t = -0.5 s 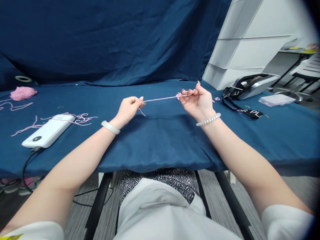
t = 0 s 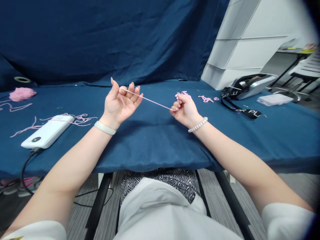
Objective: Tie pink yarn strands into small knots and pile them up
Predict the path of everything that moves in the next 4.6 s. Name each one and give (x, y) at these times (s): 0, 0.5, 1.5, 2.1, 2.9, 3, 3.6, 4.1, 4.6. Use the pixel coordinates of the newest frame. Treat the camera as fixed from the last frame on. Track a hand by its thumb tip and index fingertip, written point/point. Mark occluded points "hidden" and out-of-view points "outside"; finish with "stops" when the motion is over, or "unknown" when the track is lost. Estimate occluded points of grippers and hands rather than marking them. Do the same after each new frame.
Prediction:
pink yarn strand: (153, 102) (157, 102) (158, 114) (161, 109) (159, 122) (160, 123) (155, 123) stops
left hand: (112, 77)/(122, 95) (123, 79)/(132, 89) (145, 99)/(146, 100) (141, 99)/(139, 101) (150, 105)/(151, 107) (153, 105)/(152, 107) (154, 105)/(155, 106) (158, 106)/(160, 106) (156, 106)/(156, 109)
right hand: (177, 94)/(181, 103) (188, 90)/(190, 98) (173, 98)/(171, 92) (185, 97)/(182, 88) (173, 98)/(172, 95) (167, 101)/(168, 100) (156, 108)/(160, 113) (154, 107)/(161, 116) (152, 107)/(158, 117)

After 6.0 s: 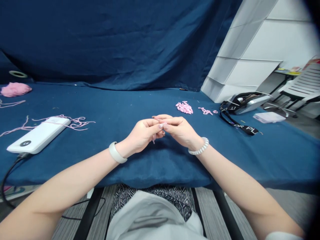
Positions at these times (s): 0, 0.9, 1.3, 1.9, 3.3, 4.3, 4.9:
pink yarn strand: (155, 138) (152, 141) (154, 134) (156, 127) (155, 126) (160, 130) (159, 139)
left hand: (168, 125)/(163, 131) (167, 133)/(165, 135) (161, 122)/(159, 123) (155, 114)/(153, 116) (149, 107)/(143, 113) (165, 125)/(158, 129) (169, 132)/(159, 137)
right hand: (161, 127)/(159, 123) (161, 129)/(164, 130) (160, 124)/(155, 119) (155, 127)/(154, 131) (164, 121)/(168, 129) (167, 121)/(168, 127) (162, 129)/(165, 132)

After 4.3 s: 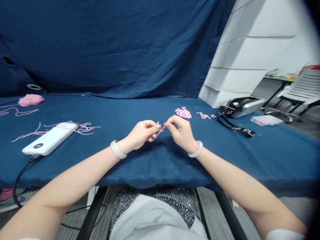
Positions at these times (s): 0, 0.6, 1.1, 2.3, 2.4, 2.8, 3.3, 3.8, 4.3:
pink yarn strand: (160, 131) (159, 138) (162, 132) (161, 147) (161, 147) (161, 143) (163, 139) stops
left hand: (164, 126)/(158, 131) (167, 131)/(159, 137) (167, 130)/(160, 135) (168, 148)/(165, 148) (168, 148)/(164, 149) (169, 141)/(162, 144) (168, 135)/(166, 141) (167, 139)/(167, 142) (168, 142)/(161, 147)
right hand: (166, 122)/(167, 128) (161, 129)/(164, 133) (167, 128)/(162, 130) (160, 148)/(156, 141) (159, 148)/(156, 144) (160, 141)/(158, 140) (164, 130)/(164, 133) (164, 128)/(163, 131) (163, 130)/(163, 134)

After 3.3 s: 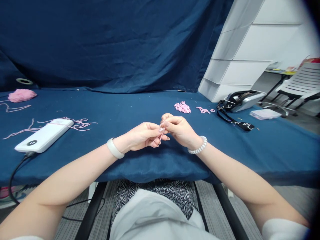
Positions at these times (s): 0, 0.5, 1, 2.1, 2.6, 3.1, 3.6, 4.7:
pink yarn strand: (162, 135) (163, 133) (162, 135) (167, 125) (167, 124) (167, 128) (170, 130) (160, 122)
left hand: (167, 130)/(165, 136) (166, 135)/(165, 137) (166, 137)/(160, 142) (166, 133)/(168, 129) (169, 131)/(168, 130) (164, 133)/(166, 137) (163, 135)/(168, 141) (160, 120)/(156, 118)
right hand: (163, 125)/(162, 128) (163, 123)/(162, 126) (162, 125)/(161, 130) (171, 110)/(170, 116) (170, 109)/(170, 115) (161, 118)/(164, 123) stops

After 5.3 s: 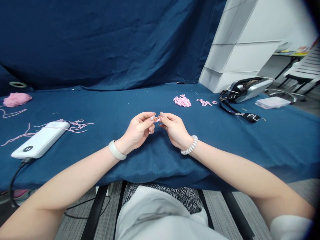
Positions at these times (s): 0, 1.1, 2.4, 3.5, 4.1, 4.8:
pink yarn strand: (158, 120) (158, 130) (159, 130) (156, 122) (156, 126) (157, 138)
left hand: (157, 118)/(154, 115) (165, 135)/(161, 132) (161, 130)/(149, 130) (160, 120)/(151, 123) (161, 124)/(150, 125) (161, 138)/(156, 136)
right hand: (158, 113)/(159, 121) (154, 129)/(155, 129) (154, 121)/(160, 132) (158, 125)/(161, 131) (162, 120)/(161, 120) (158, 137)/(160, 138)

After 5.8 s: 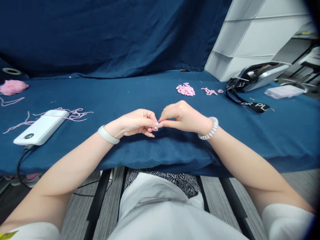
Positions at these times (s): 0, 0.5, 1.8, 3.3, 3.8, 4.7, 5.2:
pink yarn strand: (157, 125) (158, 133) (155, 133) (156, 114) (159, 111) stops
left hand: (161, 128)/(155, 125) (163, 134)/(158, 132) (155, 121)/(158, 124) (157, 110)/(155, 112) (161, 114)/(160, 113) stops
right hand: (158, 126)/(160, 128) (158, 133)/(160, 134) (157, 134)/(161, 137) (155, 116)/(161, 120) (158, 110)/(163, 115) stops

